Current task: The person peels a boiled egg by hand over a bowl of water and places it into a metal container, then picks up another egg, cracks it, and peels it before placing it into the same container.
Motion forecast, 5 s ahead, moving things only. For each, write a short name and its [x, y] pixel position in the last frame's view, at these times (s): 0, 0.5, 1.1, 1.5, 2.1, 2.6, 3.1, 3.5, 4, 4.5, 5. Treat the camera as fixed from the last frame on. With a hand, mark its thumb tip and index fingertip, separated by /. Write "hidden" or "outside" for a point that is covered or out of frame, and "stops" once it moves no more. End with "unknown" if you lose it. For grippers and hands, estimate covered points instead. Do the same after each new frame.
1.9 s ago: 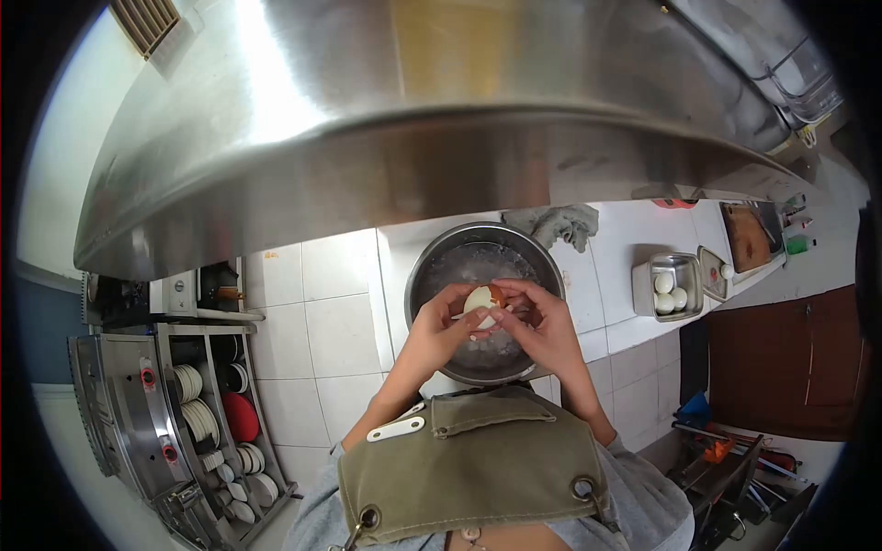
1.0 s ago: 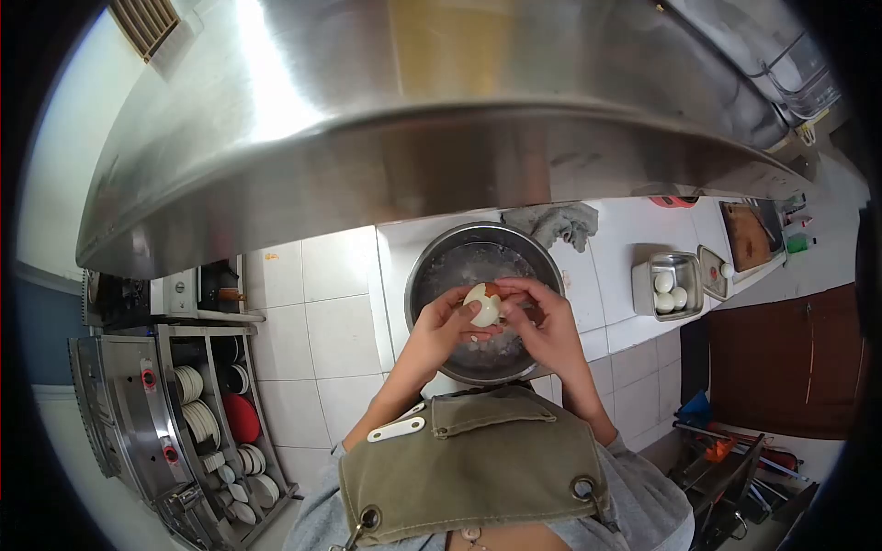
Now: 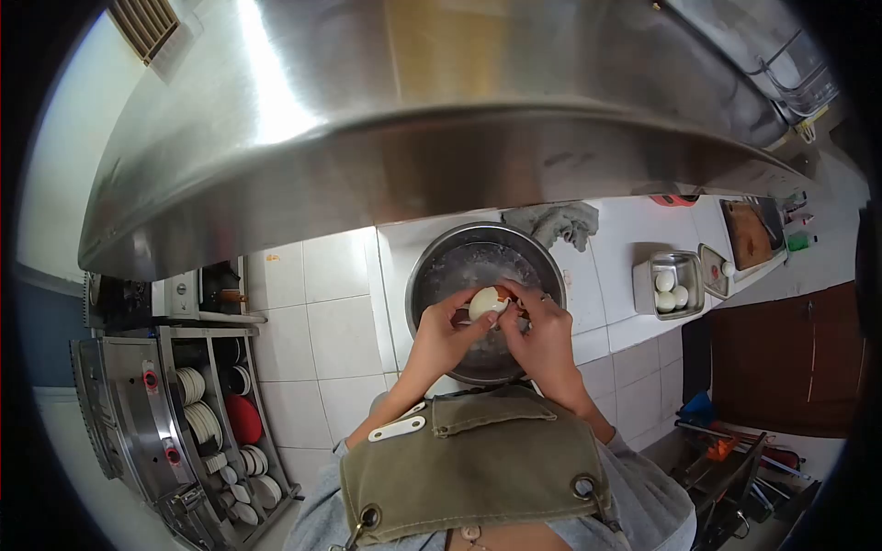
boiled egg: [487, 306] [486, 317] [472, 305] [483, 307] [485, 293] [463, 292] [465, 292] [469, 288] [491, 287] [497, 291] [509, 294]
left hand: [492, 316]/[485, 293] [486, 326]/[491, 285] [449, 285]/[493, 293] [482, 301]/[494, 314] [480, 294]/[478, 284] [436, 290]/[448, 261] [439, 288]/[446, 261] [439, 289]/[447, 263] [461, 296]/[461, 270] [477, 311]/[476, 288] [448, 297]/[444, 284]
right hand: [507, 309]/[506, 280] [538, 291]/[530, 271] [510, 307]/[505, 276] [489, 324]/[483, 284] [482, 309]/[485, 273] [474, 306]/[465, 277] [470, 306]/[456, 286] [474, 305]/[459, 280] [489, 303]/[483, 269] [509, 277]/[486, 270] [520, 279]/[492, 274]

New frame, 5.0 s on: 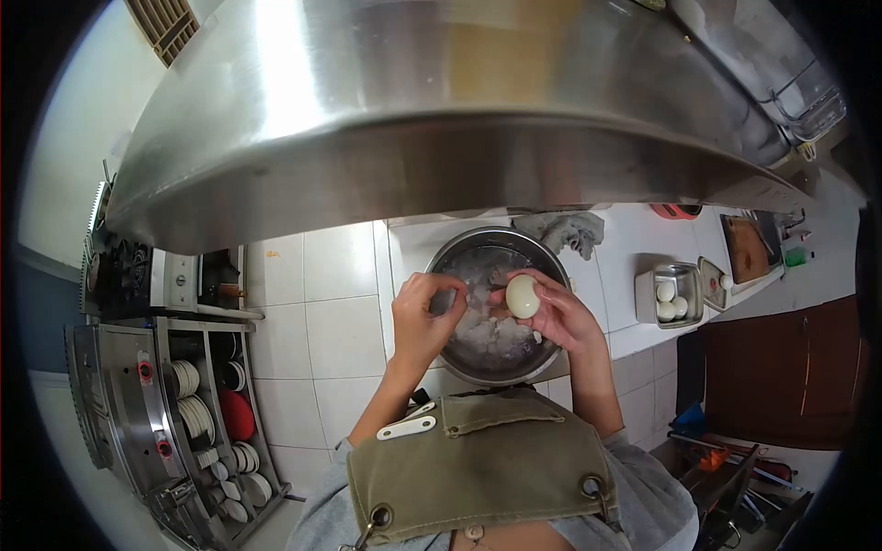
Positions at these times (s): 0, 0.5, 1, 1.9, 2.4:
boiled egg: [522, 296] [644, 277] [667, 280] [655, 289] [655, 289]
left hand: [461, 297]/[458, 284] [480, 317]/[476, 310] [466, 305]/[477, 290] [445, 351]/[458, 352] [446, 357]/[462, 354]
right hand: [533, 282]/[506, 277] [630, 281]/[643, 261] [662, 277]/[672, 269] [578, 317]/[571, 293] [570, 374]/[569, 361]

